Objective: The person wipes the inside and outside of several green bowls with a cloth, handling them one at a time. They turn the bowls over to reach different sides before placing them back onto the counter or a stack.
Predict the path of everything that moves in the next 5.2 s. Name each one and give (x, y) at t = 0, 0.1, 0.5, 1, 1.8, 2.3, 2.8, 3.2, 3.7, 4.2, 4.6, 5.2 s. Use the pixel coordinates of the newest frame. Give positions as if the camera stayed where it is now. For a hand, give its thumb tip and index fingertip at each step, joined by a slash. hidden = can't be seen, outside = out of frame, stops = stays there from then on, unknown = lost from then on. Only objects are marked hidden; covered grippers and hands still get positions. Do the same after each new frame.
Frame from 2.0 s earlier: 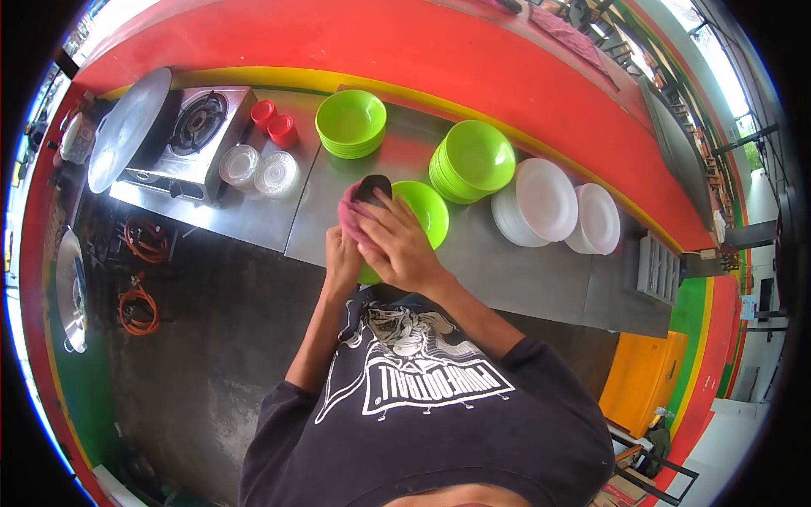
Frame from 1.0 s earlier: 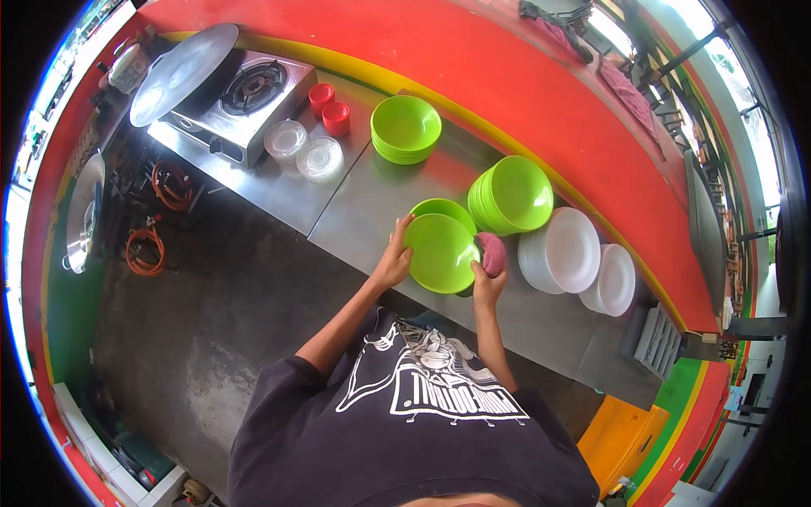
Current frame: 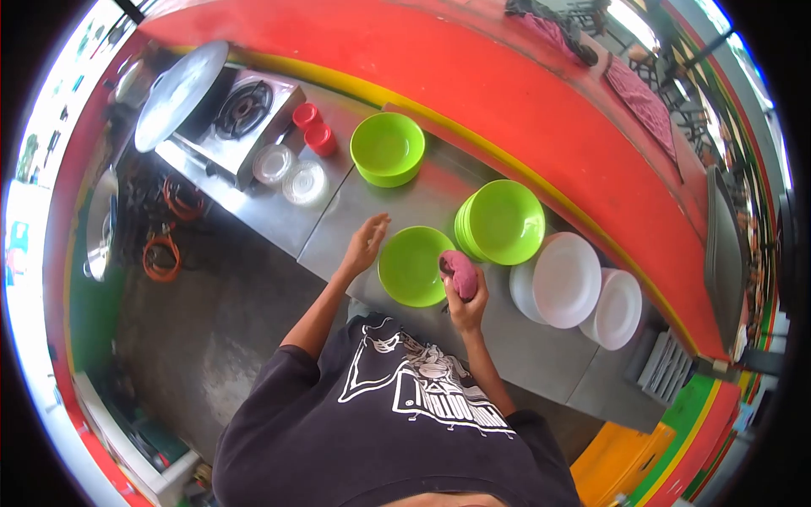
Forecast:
pink and dark gray cloth: (459, 273) (444, 249) (429, 182) (417, 177) (368, 191) (400, 326) (408, 353) (384, 360) (394, 375) (393, 368) (381, 364) (381, 362)
green plastic bowl: (387, 144) (387, 144) (390, 145) (389, 140) (388, 206) (422, 308) (401, 340) (409, 331) (388, 343) (386, 339) (400, 322) (372, 335)
left hand: (386, 230)/(386, 216) (368, 198)/(362, 189) (371, 148)/(357, 128) (366, 134)/(366, 112) (339, 189)/(356, 183) (381, 290)/(391, 283) (364, 329)/(364, 314) (368, 318)/(372, 303) (353, 329)/(352, 314) (349, 323)/(352, 309) (363, 302)/(367, 291) (347, 338)/(351, 300)
right hand: (447, 279)/(457, 265) (433, 255)/(447, 240) (416, 175)/(432, 175) (404, 169)/(420, 170) (346, 229)/(353, 188) (390, 371)/(384, 327) (403, 391)/(401, 345) (373, 397)/(368, 342) (398, 395)/(382, 366) (393, 396)/(384, 354) (379, 380)/(369, 348) (385, 367)/(375, 359)

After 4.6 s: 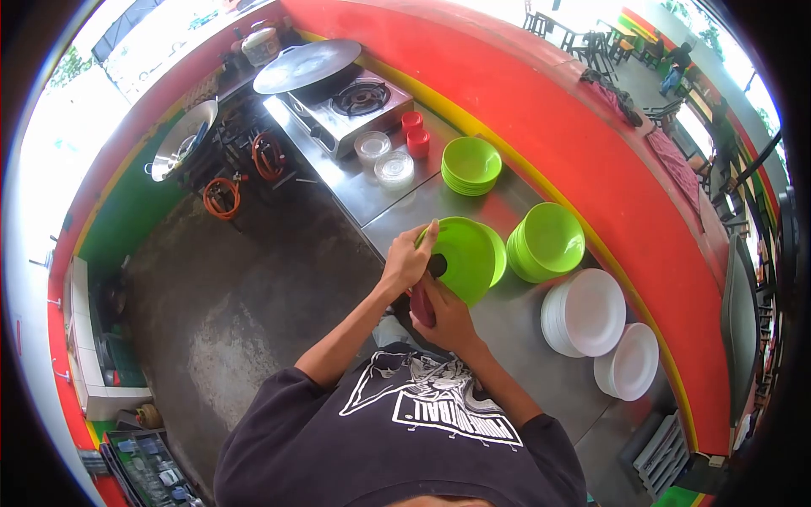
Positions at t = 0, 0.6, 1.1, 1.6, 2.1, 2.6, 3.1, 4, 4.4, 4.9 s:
pink and dark gray cloth: (423, 297) (424, 297) (428, 295) (435, 295) (448, 289) (456, 280) (455, 281) (455, 294) (445, 294) (452, 293)
green plastic bowl: (456, 260) (431, 257) (428, 258) (442, 254) (452, 252) (459, 244) (458, 247) (457, 257) (471, 267) (451, 265)
left hand: (436, 224)/(435, 232) (409, 250)/(423, 226) (409, 255)/(418, 233) (422, 249)/(431, 234) (430, 244)/(441, 234) (442, 233)/(447, 228) (442, 235)/(448, 226) (436, 240)/(444, 236) (446, 251)/(453, 249) (430, 245)/(438, 250)
right hand: (413, 317)/(422, 272) (423, 308)/(422, 288) (425, 308)/(425, 288) (430, 306)/(432, 284) (444, 301)/(446, 283) (451, 292)/(454, 272) (451, 297)/(453, 271) (446, 310)/(449, 284) (434, 302)/(444, 258) (441, 315)/(450, 286)

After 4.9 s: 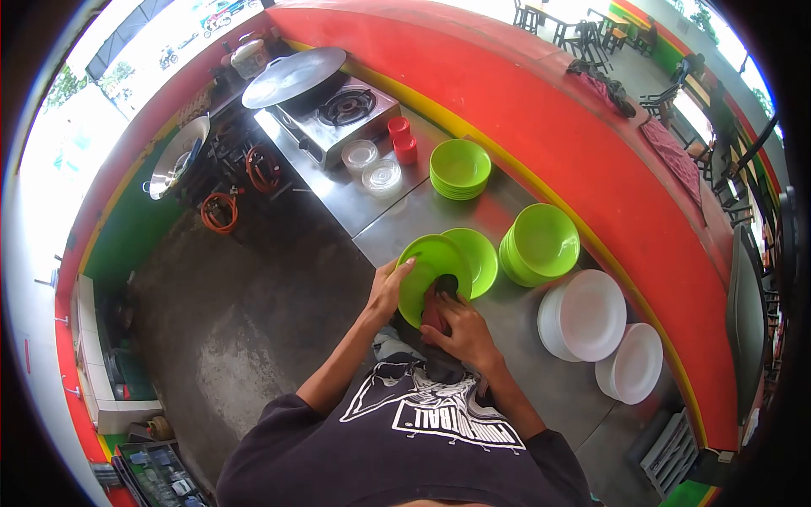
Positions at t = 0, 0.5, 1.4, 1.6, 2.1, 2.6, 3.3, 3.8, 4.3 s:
pink and dark gray cloth: (436, 307) (471, 269) (459, 299) (461, 321) (507, 312) (461, 294) (506, 305) (481, 295) (493, 289)
green plastic bowl: (433, 278) (439, 292) (437, 279) (447, 284) (455, 286) (430, 308) (458, 309) (450, 268) (462, 303)
left hand: (411, 259)/(421, 263) (429, 264)/(436, 268) (411, 265)/(423, 263) (419, 266)/(431, 259) (412, 261)/(427, 274) (444, 276)/(443, 291) (440, 266)/(452, 284) (424, 245)/(448, 250) (458, 278)/(438, 304)
right hand: (424, 330)/(434, 299) (468, 291)/(467, 267) (445, 331)/(457, 289) (446, 337)/(455, 313) (500, 281)/(505, 280) (451, 303)/(461, 267) (500, 299)/(498, 268) (448, 320)/(487, 283) (499, 272)/(496, 266)

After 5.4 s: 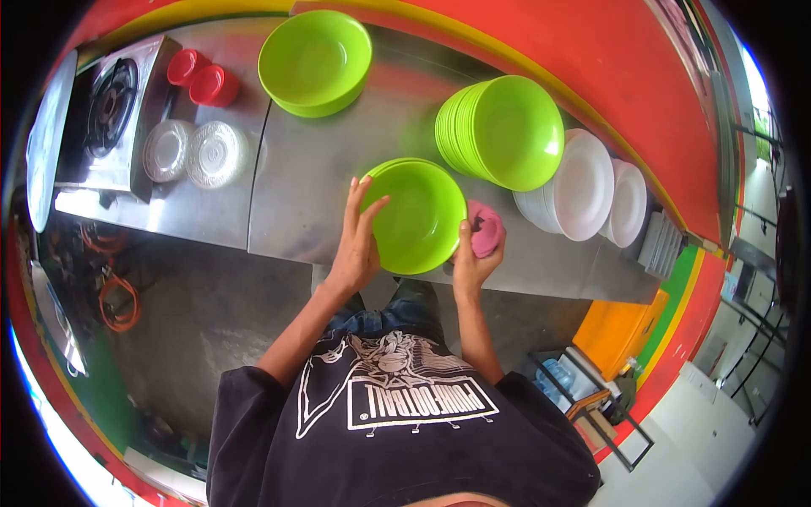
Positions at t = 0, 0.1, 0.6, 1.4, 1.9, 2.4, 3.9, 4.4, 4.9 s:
pink and dark gray cloth: (483, 229) (488, 240) (444, 314) (437, 340) (416, 225) (394, 220) (437, 400) (435, 439) (453, 452)
green plastic bowl: (314, 58) (314, 58) (315, 56) (290, 47) (411, 266) (429, 265) (466, 417) (438, 465) (451, 474)
left hand: (365, 230)/(384, 197) (366, 227)/(387, 193) (294, 83)/(272, 72) (242, 32)/(255, 7) (375, 200)/(388, 199) (372, 198)/(383, 192) (418, 419)/(412, 386) (413, 463)/(407, 448) (434, 473)/(427, 463)
right hand: (464, 222)/(484, 212) (477, 228)/(492, 222) (468, 313)/(471, 305) (460, 356)/(461, 334) (410, 252)/(415, 219) (383, 232)/(401, 200) (450, 390)/(452, 399) (445, 429)/(438, 442) (458, 448)/(453, 453)

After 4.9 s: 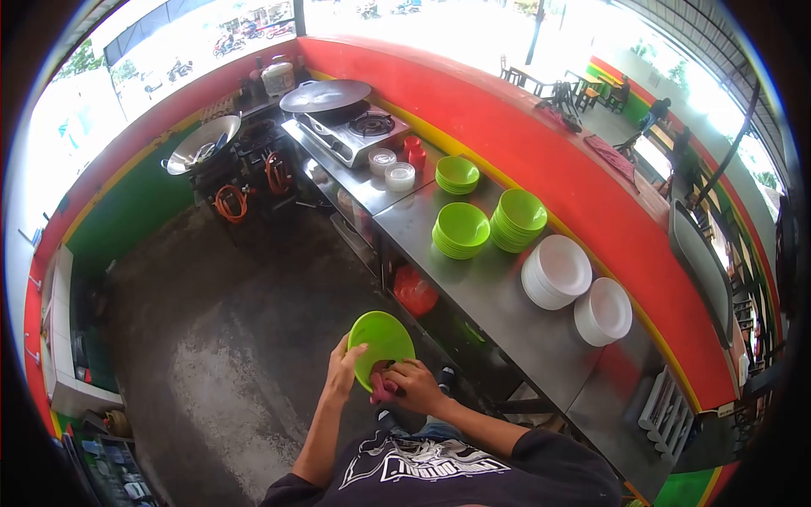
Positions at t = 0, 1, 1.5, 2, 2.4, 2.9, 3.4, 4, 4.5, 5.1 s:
pink and dark gray cloth: (383, 384) (359, 396) (369, 397) (378, 404) (399, 356) (443, 297) (465, 286) (465, 285) (455, 286) (458, 295)
green plastic bowl: (381, 347) (358, 353) (379, 359) (380, 361) (403, 352) (461, 288) (478, 267) (472, 254) (455, 249) (459, 257)
left hand: (362, 347)/(367, 334) (344, 371)/(343, 351) (360, 372)/(359, 353) (358, 355)/(366, 346) (386, 337)/(394, 330) (441, 272)/(445, 272) (464, 255)/(462, 253) (465, 248)/(455, 241) (440, 239)/(439, 241) (452, 257)/(442, 253)
right hand: (390, 392)/(385, 376) (369, 405)/(358, 387) (373, 411)/(362, 387) (390, 407)/(377, 388) (411, 350)/(406, 337) (446, 285)/(443, 268) (456, 271)/(459, 256) (452, 282)/(450, 265) (456, 296)/(452, 272) (459, 306)/(453, 283)

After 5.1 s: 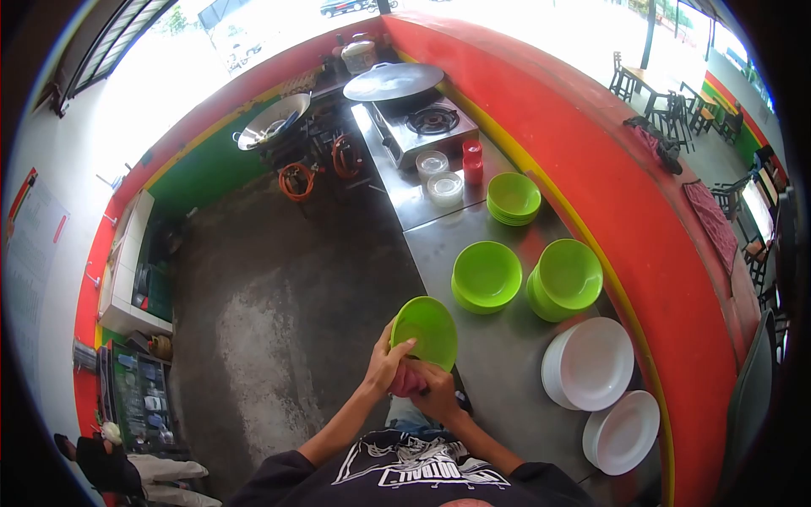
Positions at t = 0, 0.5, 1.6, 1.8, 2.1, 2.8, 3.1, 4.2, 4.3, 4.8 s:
pink and dark gray cloth: (407, 378) (402, 377) (386, 378) (401, 399) (399, 370) (392, 315) (357, 290) (372, 266) (385, 259) (443, 238)
green plastic bowl: (424, 336) (422, 340) (395, 331) (390, 344) (412, 355) (316, 294) (314, 289) (364, 264) (379, 257) (423, 232)
left hand: (408, 337)/(410, 322) (402, 339)/(408, 326) (368, 337)/(375, 320) (355, 331)/(370, 323) (384, 335)/(401, 334) (286, 283)/(303, 276) (291, 270)/(308, 266) (342, 239)/(361, 249) (361, 231)/(378, 245) (419, 210)/(423, 233)
right hand: (406, 389)/(402, 365) (403, 392)/(399, 369) (395, 389)/(385, 369) (409, 401)/(399, 384) (408, 379)/(405, 355) (373, 325)/(379, 306) (347, 285)/(343, 279) (358, 279)/(375, 248) (371, 272)/(386, 242) (449, 228)/(458, 215)

